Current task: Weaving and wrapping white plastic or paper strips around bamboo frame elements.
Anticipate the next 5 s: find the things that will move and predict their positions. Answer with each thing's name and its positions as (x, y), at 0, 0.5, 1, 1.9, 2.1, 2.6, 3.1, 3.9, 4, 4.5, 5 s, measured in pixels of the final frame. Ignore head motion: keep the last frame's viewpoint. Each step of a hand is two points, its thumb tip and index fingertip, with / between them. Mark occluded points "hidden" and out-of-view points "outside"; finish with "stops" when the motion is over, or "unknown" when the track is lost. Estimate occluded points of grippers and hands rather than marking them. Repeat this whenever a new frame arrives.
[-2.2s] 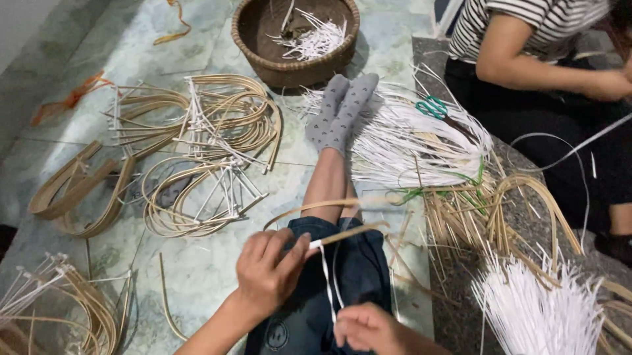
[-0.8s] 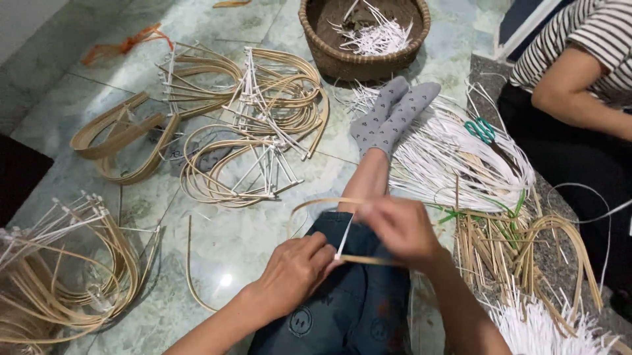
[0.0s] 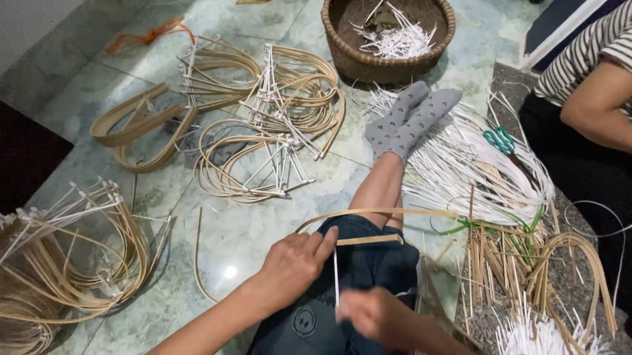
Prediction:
curved bamboo frame with crossbar: (351, 225) (353, 224) (355, 229) (358, 231) (356, 232) (358, 239) (344, 221) (354, 242) (350, 238) stops
long white wrapping strip: (336, 276) (333, 279) (338, 285) (347, 279) (380, 237) (377, 256) (370, 271) (365, 256) (357, 268) (353, 279) (348, 291)
left hand: (317, 259)/(332, 235) (319, 258)/(334, 232) (323, 263)/(340, 236) (331, 268)/(345, 244) (339, 275)/(347, 254) (344, 279)/(353, 259) (319, 246)/(327, 234) (354, 283)/(354, 269) (342, 279)/(354, 260) (339, 278)/(353, 258) (338, 276)/(353, 255)
right hand: (356, 300)/(348, 307) (345, 319)/(341, 322) (351, 323)/(346, 327) (357, 312)/(355, 313) (384, 266)/(380, 271) (396, 255)/(387, 268) (463, 330)/(459, 329) (375, 251)/(371, 249) (365, 280)/(361, 284) (366, 300)/(361, 303) (361, 318)/(354, 321)

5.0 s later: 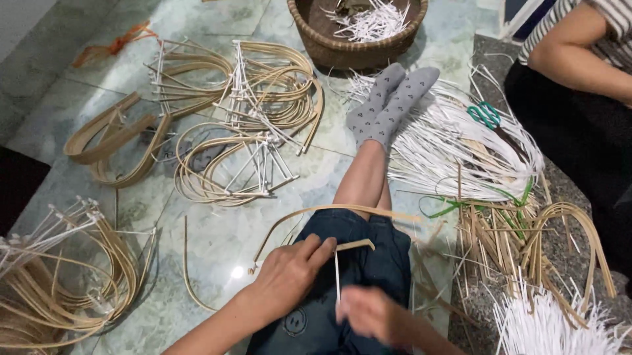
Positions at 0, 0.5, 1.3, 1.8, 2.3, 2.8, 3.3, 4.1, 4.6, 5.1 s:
curved bamboo frame with crossbar: (324, 225) (318, 226) (318, 231) (314, 229) (311, 228) (305, 228) (306, 225) (296, 227) stops
long white wrapping strip: (338, 276) (337, 285) (345, 261) (338, 276) (334, 283) (343, 273) (336, 270) (332, 279) (337, 288) (342, 292)
left hand: (321, 266)/(333, 243) (319, 268)/(333, 241) (323, 275)/(333, 254) (318, 273)/(331, 248) (317, 271)/(329, 247) (317, 275)/(330, 253) (319, 272)/(330, 245) (318, 274)/(330, 251) (318, 273)/(332, 251) (321, 279)/(337, 255)
right hand: (353, 301)/(347, 304) (351, 307)/(351, 316) (352, 278)/(347, 286) (352, 298)/(349, 303) (349, 304)/(347, 315) (356, 280)/(353, 287) (353, 283)/(341, 280) (342, 300)/(342, 311) (347, 311)/(347, 321) (353, 317)/(351, 329)

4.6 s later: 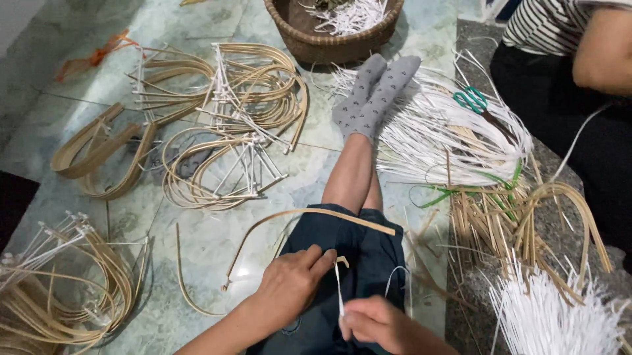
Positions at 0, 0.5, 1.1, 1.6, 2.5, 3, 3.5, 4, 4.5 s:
curved bamboo frame with crossbar: (294, 227) (292, 229) (290, 232) (305, 248) (335, 274) (309, 281) (293, 305) (300, 311) (302, 310)
long white wrapping strip: (340, 291) (344, 295) (350, 310) (383, 299) (407, 281) (403, 319) (390, 320) (381, 310) (376, 307)
left hand: (319, 276)/(333, 253) (323, 281)/(337, 257) (331, 284)/(341, 269) (354, 277)/(360, 279) (380, 206)/(386, 190) (361, 269)/(366, 267) (360, 300)/(366, 293) (378, 328)/(364, 302) (375, 325)/(365, 303)
right hand: (350, 313)/(351, 324) (356, 319)/(355, 331) (366, 348)/(367, 352) (380, 289)/(375, 281) (423, 251)/(421, 247) (382, 287)/(384, 280) (373, 293)/(376, 285) (373, 286)/(370, 288) (373, 287)/(371, 290)

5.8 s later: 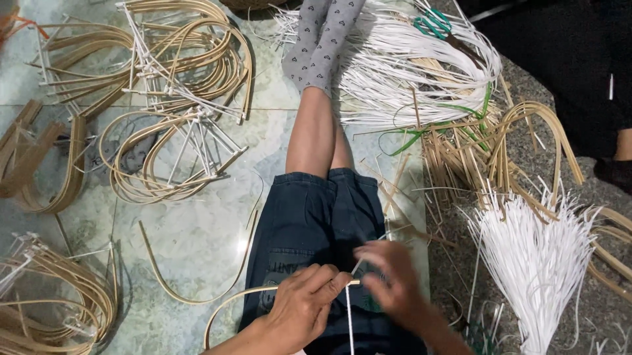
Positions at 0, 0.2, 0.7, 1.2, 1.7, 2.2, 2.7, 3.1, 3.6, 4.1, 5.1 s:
curved bamboo frame with crossbar: (272, 301) (270, 300) (267, 304) (270, 303) (266, 297) (323, 310) (335, 309) (331, 302) (321, 300) (335, 296) (347, 301)
long white wrapping strip: (359, 266) (351, 295) (352, 269) (353, 283) (359, 274) (361, 248) (343, 253) (348, 266) (398, 250) (345, 241) (373, 280)
left hand: (328, 297)/(349, 276) (325, 298)/(346, 275) (322, 301)/(341, 281) (329, 304)/(351, 278) (320, 283)/(342, 263) (329, 254)/(338, 245) (333, 261)/(342, 247) (325, 244)/(332, 235) (303, 221)/(308, 212) (327, 242)/(334, 233) (342, 255)/(351, 248)
right hand: (372, 270)/(369, 254) (358, 301)/(352, 294) (360, 268)/(363, 276) (367, 289)/(366, 303) (368, 273)/(376, 283) (365, 259)/(364, 240) (349, 256)/(346, 252) (357, 273)/(349, 263) (406, 265)/(403, 261) (353, 247)/(341, 238) (353, 251)/(350, 246)

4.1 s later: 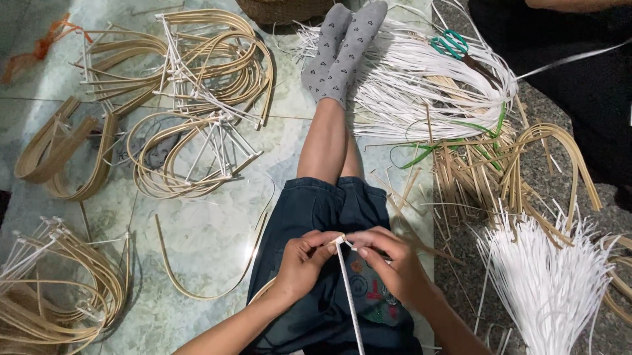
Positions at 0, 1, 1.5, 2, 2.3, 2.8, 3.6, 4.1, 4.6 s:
curved bamboo frame with crossbar: (341, 301) (354, 307) (285, 277) (340, 310) (359, 326) (345, 318) (319, 213) (274, 173) (345, 178)
long white wrapping strip: (353, 247) (378, 286) (354, 243) (326, 243) (330, 267) (290, 191) (348, 211) (332, 240) (334, 202)
left hand: (336, 246)/(343, 238) (349, 261)/(358, 255) (347, 252)/(355, 245) (351, 271)/(362, 263) (358, 296)/(363, 303) (366, 302)/(381, 296) (238, 169)/(254, 160) (240, 179)/(242, 172) (287, 196)/(289, 181)
right hand: (361, 252)/(350, 243) (361, 255)/(357, 251) (392, 257)/(380, 250) (389, 273)/(392, 288) (358, 278)/(358, 273) (312, 202)/(318, 204) (457, 205)/(442, 215) (390, 302)/(395, 297) outside

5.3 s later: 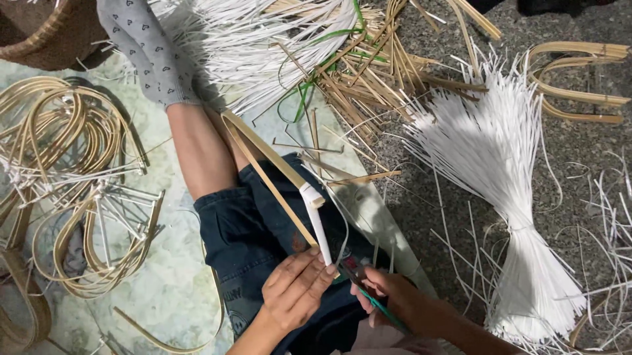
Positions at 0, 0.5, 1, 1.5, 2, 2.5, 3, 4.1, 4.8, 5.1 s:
curved bamboo frame with crossbar: (286, 197) (140, 191) (118, 220) stops
long white wrapping strip: (339, 212) (387, 258) (387, 258) (392, 272) outside hidden hidden hidden hidden hidden
green-handled scissors: (369, 292) (418, 256) (472, 249) stops
left hand: (326, 272)/(331, 262) (216, 243)/(216, 232) (197, 211)/(189, 198) (255, 201)/(252, 186) (256, 198)/(253, 183) (258, 196)/(255, 180) (253, 196)/(249, 182) (253, 196)/(250, 182) (206, 213)/(201, 204) (202, 242)/(195, 233)
right hand: (364, 322)/(353, 291) (407, 264)/(416, 241) (416, 232)/(426, 233) (369, 227)/(374, 225) (629, 218)/outside (456, 192)/(464, 192) (472, 174)/(475, 176) (399, 118)/(400, 110) unknown

